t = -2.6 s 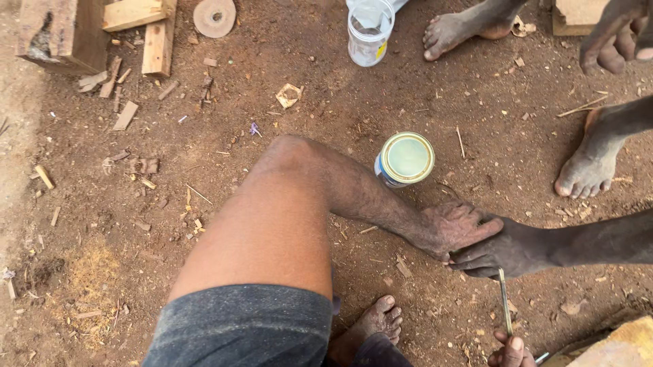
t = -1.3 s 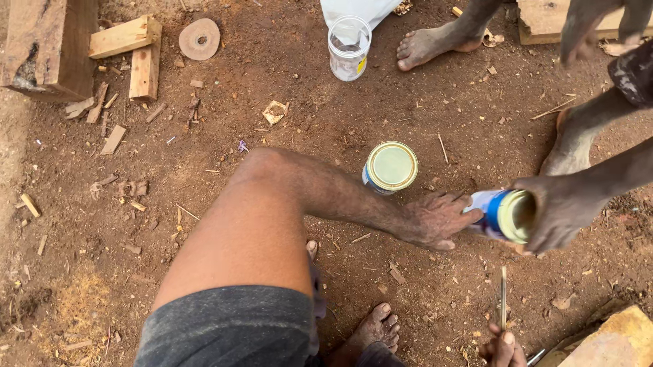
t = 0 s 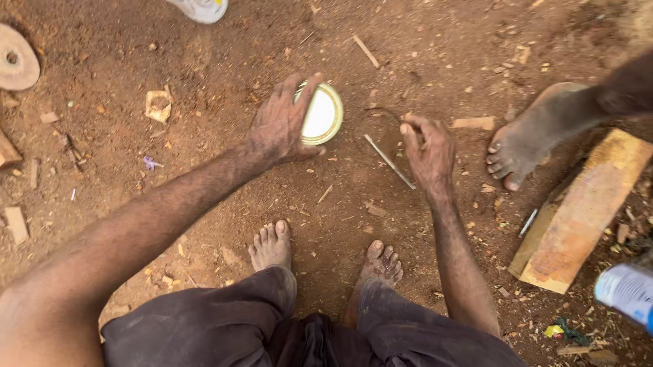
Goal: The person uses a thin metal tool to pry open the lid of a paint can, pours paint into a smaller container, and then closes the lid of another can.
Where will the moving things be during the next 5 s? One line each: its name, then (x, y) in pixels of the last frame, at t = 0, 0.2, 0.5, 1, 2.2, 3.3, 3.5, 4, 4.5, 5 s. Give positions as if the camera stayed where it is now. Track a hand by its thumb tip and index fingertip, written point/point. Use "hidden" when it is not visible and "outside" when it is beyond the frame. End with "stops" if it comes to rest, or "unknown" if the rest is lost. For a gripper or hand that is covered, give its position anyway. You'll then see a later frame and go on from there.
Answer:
blue paint can with gold lid: (316, 114) (320, 116) (303, 117) (219, 127) (217, 163) (291, 156) (292, 158) (274, 138) (280, 157) (340, 144)
metal nail: (527, 222) (527, 222) (527, 222) (527, 222) (527, 222) (344, 161) (312, 151) (427, 193) stops
left hand: (322, 157)/(315, 73) (318, 155)/(314, 74) (304, 154)/(293, 79) (231, 156)/(182, 102) (240, 137)/(222, 125) (291, 192)/(293, 120) (288, 194)/(286, 123) (283, 174)/(245, 94) (202, 124)/(264, 91) (298, 187)/(306, 88)
right hand: (405, 130)/(407, 124) (373, 153)/(374, 147) (341, 196)/(340, 189) (398, 187)/(398, 181) (492, 266)/(484, 273) (348, 169)/(347, 160) (319, 160)/(322, 150) (431, 200)/(434, 194) (417, 201)/(421, 205) (479, 240)/(474, 219)

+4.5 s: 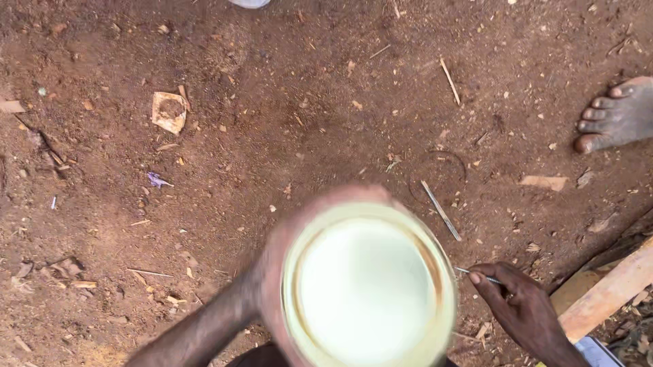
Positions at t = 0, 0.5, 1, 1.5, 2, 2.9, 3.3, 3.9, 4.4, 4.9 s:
blue paint can with gold lid: (367, 285) (487, 353) outside (422, 332) outside (352, 197) stops
metal nail: (479, 275) (488, 283) (498, 291) (509, 301) (534, 304) (400, 209) (390, 209) stops
left hand: (300, 302)/(351, 182) outside/(466, 282) outside/(491, 344) outside/(421, 256) outside/(419, 279) (365, 233)/(336, 160) (356, 234)/(335, 162) stops
right hand: (473, 276)/(472, 274) (515, 308)/(514, 284) (507, 321)/(506, 289) (503, 306)/(495, 288) (529, 304)/(521, 285) (404, 214)/(410, 204) (397, 208)/(406, 215) (393, 206)/(404, 215) (401, 212)/(395, 217) (401, 208)/(391, 213)

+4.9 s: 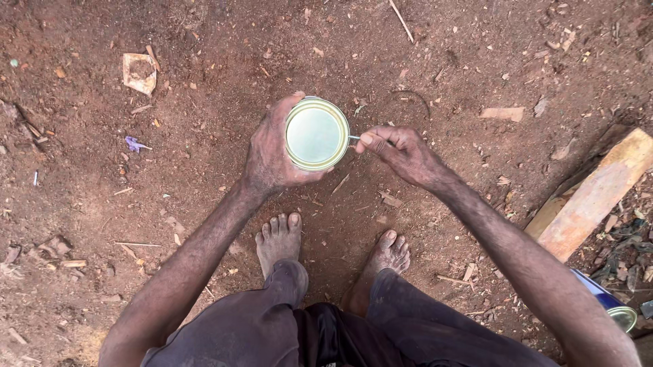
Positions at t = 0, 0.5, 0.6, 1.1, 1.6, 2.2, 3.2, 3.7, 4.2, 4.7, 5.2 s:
metal nail: (358, 138) (357, 139) (358, 139) (359, 139) (358, 144) (359, 144) (354, 149) (354, 154) (350, 163) (342, 165) (343, 158)
left hand: (329, 172)/(298, 94) (331, 176)/(299, 96) (330, 175)/(299, 96) (331, 171)/(299, 96) (332, 169)/(301, 94) (334, 170)/(300, 94) (334, 163)/(297, 91) (333, 163)/(299, 89) (341, 166)/(305, 100) (327, 175)/(292, 97) (330, 159)/(295, 87)
right hand: (368, 140)/(361, 151) (371, 135)/(382, 155) (375, 140)/(387, 158) (367, 141)/(364, 154) (363, 147)/(372, 156) (364, 154)/(368, 164) (363, 155)/(359, 159) (361, 158)/(370, 159) (359, 171)/(367, 173) (348, 172)/(362, 172) (347, 166)/(354, 160)

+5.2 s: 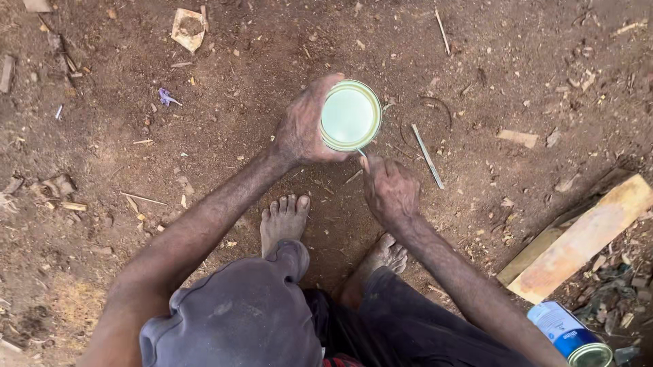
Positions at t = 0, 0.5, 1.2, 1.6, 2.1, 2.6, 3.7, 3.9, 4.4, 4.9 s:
metal nail: (362, 154) (363, 147) (363, 146) (366, 149) (366, 147) hidden hidden (380, 124) stops
right hand: (365, 162)/(372, 158) (370, 152)/(381, 161) (369, 153)/(375, 162) (371, 155)/(376, 163) (371, 155)/(373, 156) (393, 134)/(399, 140) (387, 124)/(396, 140) (384, 126)/(391, 141) (387, 122)/(385, 136) (385, 122)/(395, 141)

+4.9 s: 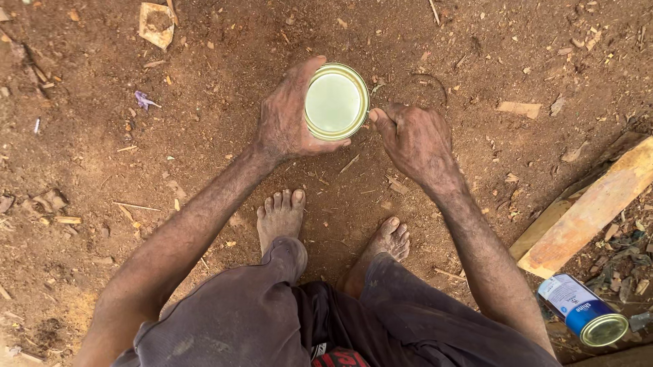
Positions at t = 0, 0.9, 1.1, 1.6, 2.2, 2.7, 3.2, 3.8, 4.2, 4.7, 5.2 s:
metal nail: (371, 112) (370, 112) (371, 114) (370, 115) (368, 121) hidden hidden (372, 96) (371, 94) (369, 90) (366, 90)
right hand: (373, 113)/(386, 132) (376, 113)/(389, 128) (379, 114)/(383, 121) (373, 123)/(374, 135) (374, 121)/(374, 140) (380, 106)/(397, 132) (373, 102)/(390, 120) (379, 94)/(391, 108) (375, 100)/(394, 116) (368, 88)/(384, 102) (369, 85)/(394, 101)

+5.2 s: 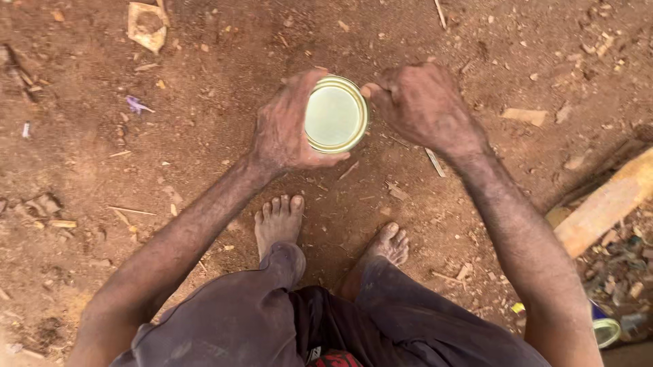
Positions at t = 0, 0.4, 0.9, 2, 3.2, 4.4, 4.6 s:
blue paint can with gold lid: (335, 114) (333, 119) (330, 120) (332, 123) (330, 126) (325, 138) (325, 138)
metal nail: (369, 97) (367, 97) (367, 104) hidden (354, 109) (352, 117) (352, 114)
left hand: (345, 154)/(319, 71) (337, 159)/(322, 74) (330, 165)/(327, 75) (349, 162)/(330, 82) (333, 171)/(337, 94) (328, 171)/(339, 99) (323, 183)/(336, 102)
right hand: (371, 90)/(396, 107) (367, 95)/(383, 109) (362, 111)/(365, 115) (366, 100)/(383, 109) (356, 101)/(357, 109) (356, 113)/(367, 127) (350, 118)/(361, 133)

